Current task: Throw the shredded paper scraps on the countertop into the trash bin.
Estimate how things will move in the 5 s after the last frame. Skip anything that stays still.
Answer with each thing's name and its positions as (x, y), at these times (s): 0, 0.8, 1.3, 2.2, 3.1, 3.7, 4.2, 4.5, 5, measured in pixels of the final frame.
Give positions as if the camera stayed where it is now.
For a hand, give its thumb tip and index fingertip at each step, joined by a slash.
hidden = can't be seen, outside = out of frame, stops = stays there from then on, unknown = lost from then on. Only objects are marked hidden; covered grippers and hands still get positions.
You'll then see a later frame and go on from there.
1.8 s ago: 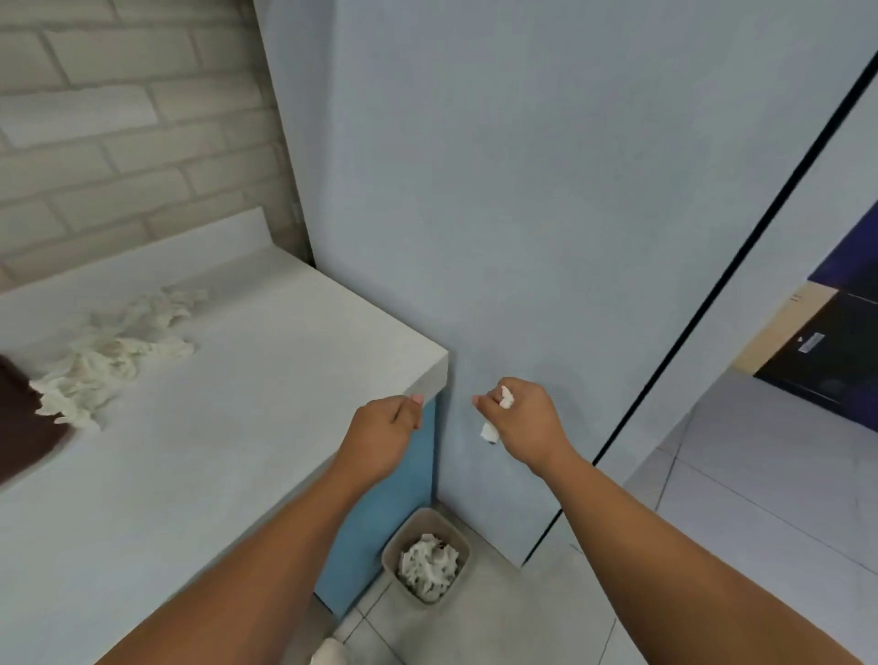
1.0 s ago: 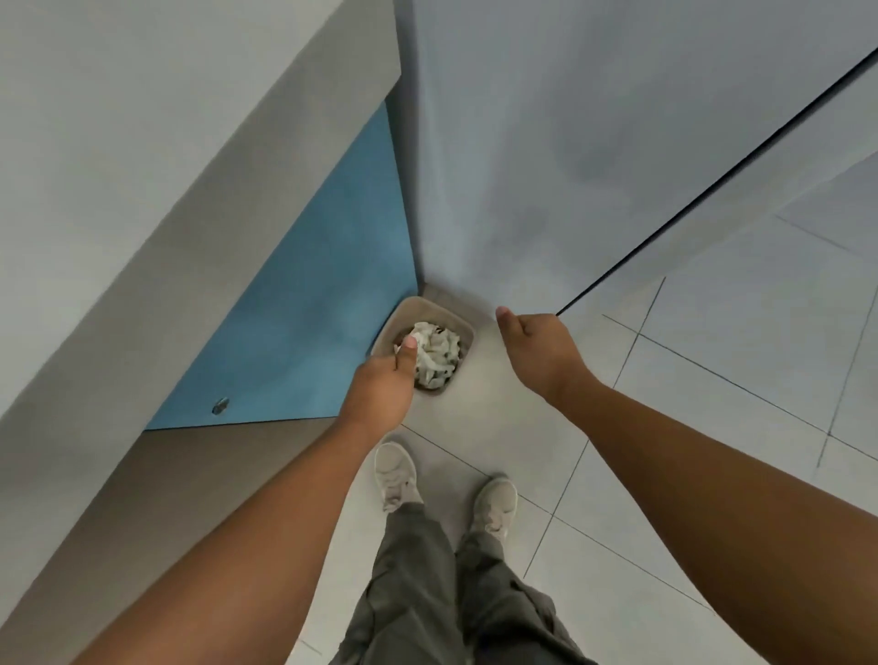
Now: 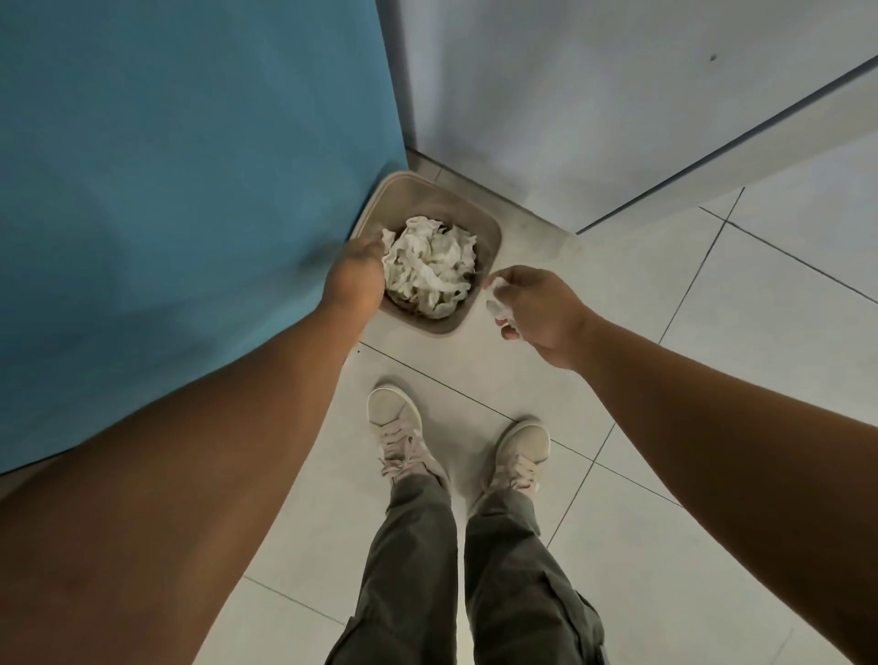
left hand: (379, 239)/(387, 248) (409, 261)/(391, 254) unknown
right hand: (496, 291)/(484, 294) (459, 281)/(466, 244) unknown

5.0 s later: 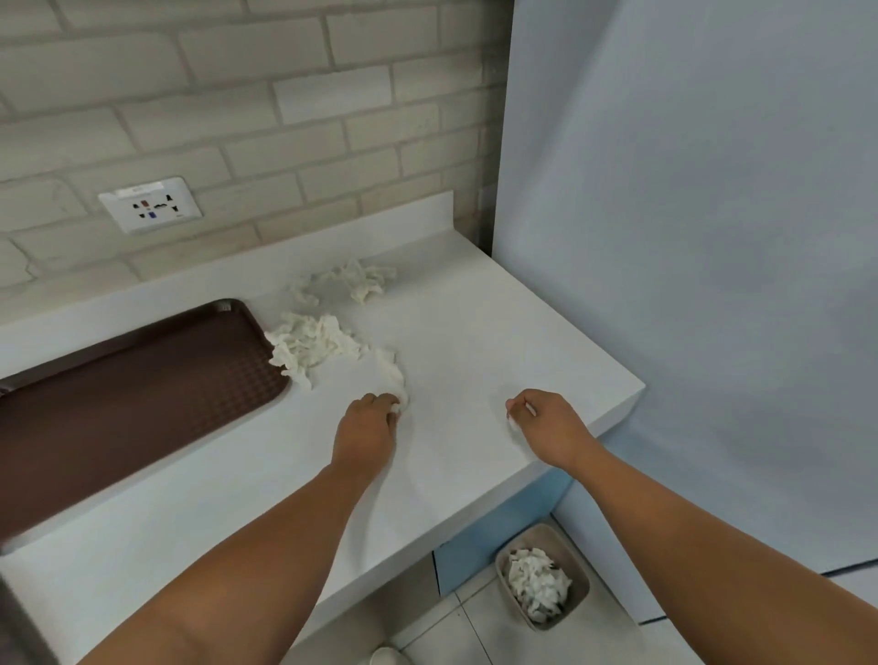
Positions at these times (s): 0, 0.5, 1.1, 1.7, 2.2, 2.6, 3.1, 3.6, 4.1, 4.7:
white paper scrap: (519, 415) (569, 427) hidden hidden hidden hidden (560, 575) hidden hidden hidden
white paper scrap: (392, 380) (433, 426) (577, 522) (559, 559) (551, 576) (547, 585) hidden hidden hidden hidden
left hand: (392, 411)/(392, 404) (416, 398)/(409, 397) (590, 521)/(593, 508) (566, 529)/(542, 562) (543, 570)/(551, 580) (559, 544)/(558, 559) (546, 549)/(549, 563) (555, 562)/(557, 561) (618, 519)/(618, 499) (454, 401)/(454, 379)
right hand: (512, 404)/(509, 422) (539, 417)/(542, 439) (656, 490)/(682, 530) (627, 579)/(643, 619) (609, 597)/(621, 622) (598, 586)/(609, 608) (567, 575)/(563, 561) (583, 583)/(585, 566) (659, 533)/(653, 508) (514, 419)/(511, 381)

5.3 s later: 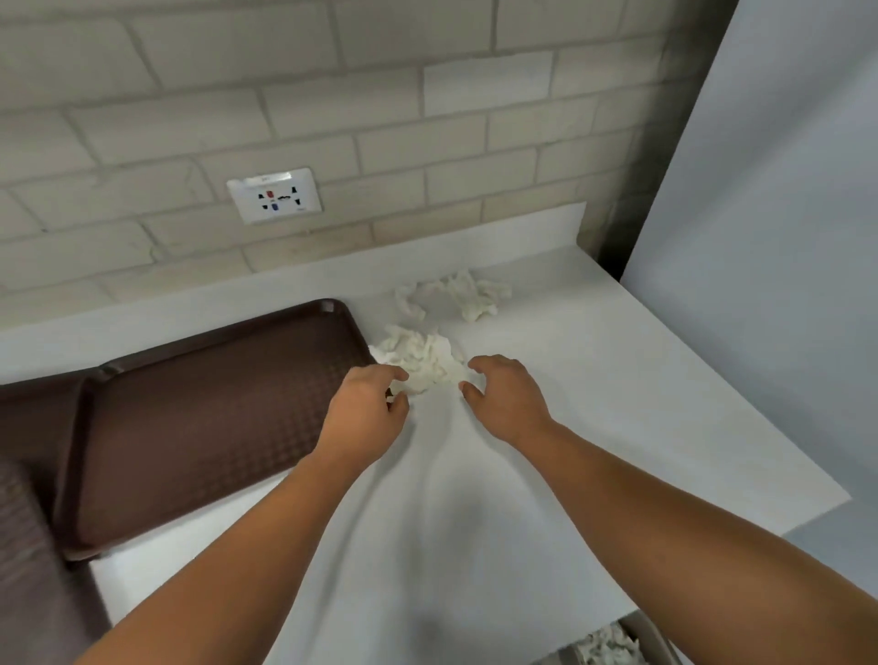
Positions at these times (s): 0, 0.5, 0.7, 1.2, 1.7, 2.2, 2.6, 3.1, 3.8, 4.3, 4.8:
white paper scrap: (457, 370) (449, 330) (478, 322) (586, 359) (653, 479) (872, 628) hidden hidden outside hidden hidden
white paper scrap: hidden (426, 338) (426, 338) (490, 374) (562, 415) outside hidden hidden (636, 653) hidden hidden
left hand: (401, 395)/(405, 375) (378, 368)/(384, 356) (410, 353)/(414, 344) (465, 366)/(470, 347) (563, 397)/(530, 427) (805, 569)/(778, 597) outside (637, 647)/outside (608, 622)/(600, 636) (625, 626)/(614, 627) (753, 657)/(725, 614)
right hand: (463, 382)/(471, 361) (466, 334)/(464, 336) (501, 312)/(492, 324) (575, 346)/(581, 363) (637, 399)/(657, 453) (847, 602)/(830, 604) outside outside outside outside outside

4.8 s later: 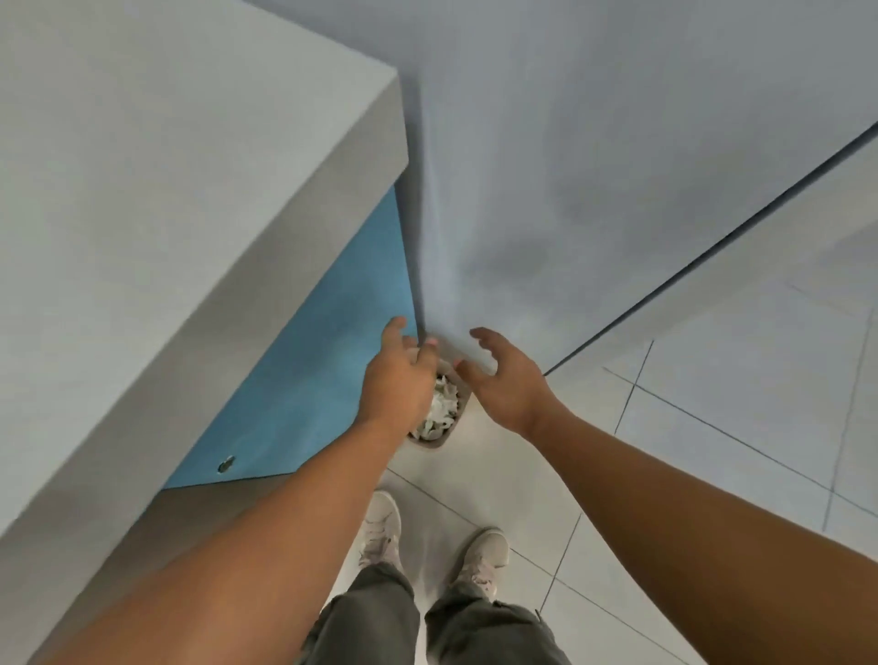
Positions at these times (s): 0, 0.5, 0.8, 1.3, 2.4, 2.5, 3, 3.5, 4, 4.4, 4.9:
left hand: (428, 337)/(405, 315) (309, 275)/(305, 210) outside outside outside outside outside outside (209, 214)/(138, 321) (381, 348)/(346, 393) (409, 386)/(398, 405)
right hand: (458, 358)/(472, 329) (360, 285)/(369, 221) outside outside outside outside outside outside (381, 206)/(465, 273) (482, 295)/(533, 352) (479, 365)/(473, 385)

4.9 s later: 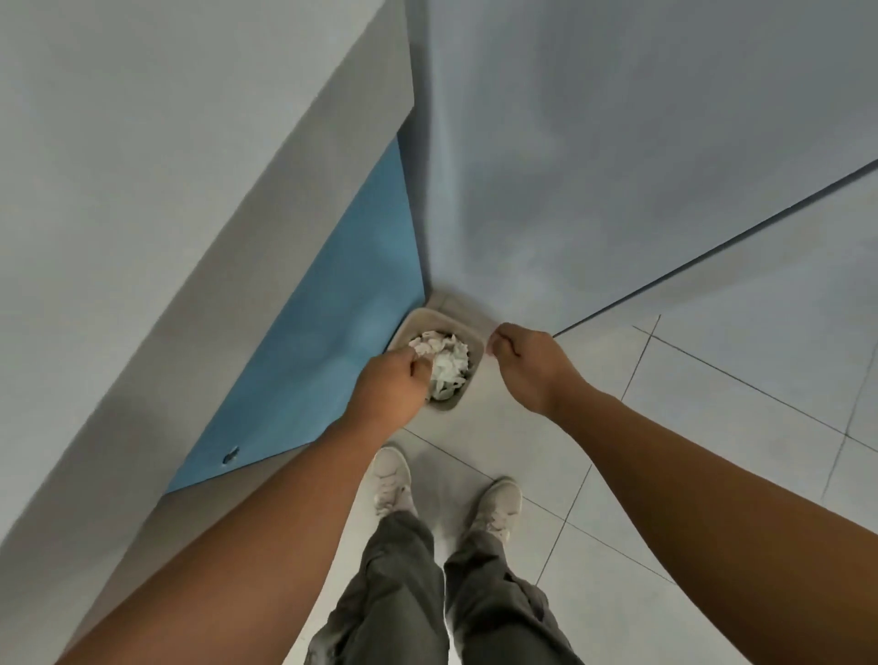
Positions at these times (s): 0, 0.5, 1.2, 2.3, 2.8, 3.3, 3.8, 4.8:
white paper scrap: hidden (492, 379) (447, 360) hidden hidden hidden hidden hidden
left hand: (421, 359)/(411, 381) (417, 367)/(429, 359) (420, 364)/(425, 349) (448, 360)/(445, 333) outside outside outside unknown
right hand: (499, 336)/(492, 357) (493, 377)/(483, 367) (459, 356)/(451, 346) (486, 358)/(484, 308) (277, 217)/(223, 79) outside outside outside

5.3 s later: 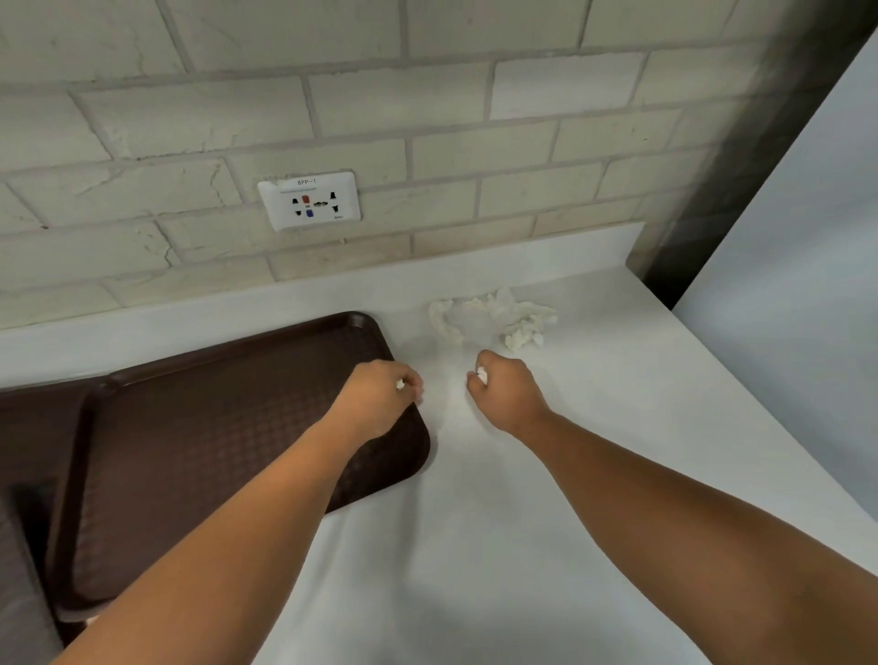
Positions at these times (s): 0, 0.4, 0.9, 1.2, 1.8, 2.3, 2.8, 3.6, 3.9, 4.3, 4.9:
white paper scrap: (401, 385) (479, 431) (615, 510) outside hidden hidden hidden hidden hidden hidden hidden
white paper scrap: (481, 374) (546, 398) (716, 512) outside outside outside outside hidden hidden hidden hidden
left hand: (413, 384)/(420, 391) (429, 409)/(435, 412) (613, 494)/(613, 514) outside outside outside outside outside outside outside (610, 420)/(614, 395)
right hand: (474, 371)/(485, 382) (532, 393)/(535, 401) (699, 490)/(698, 509) outside outside outside outside outside outside outside (746, 471)/(736, 427)

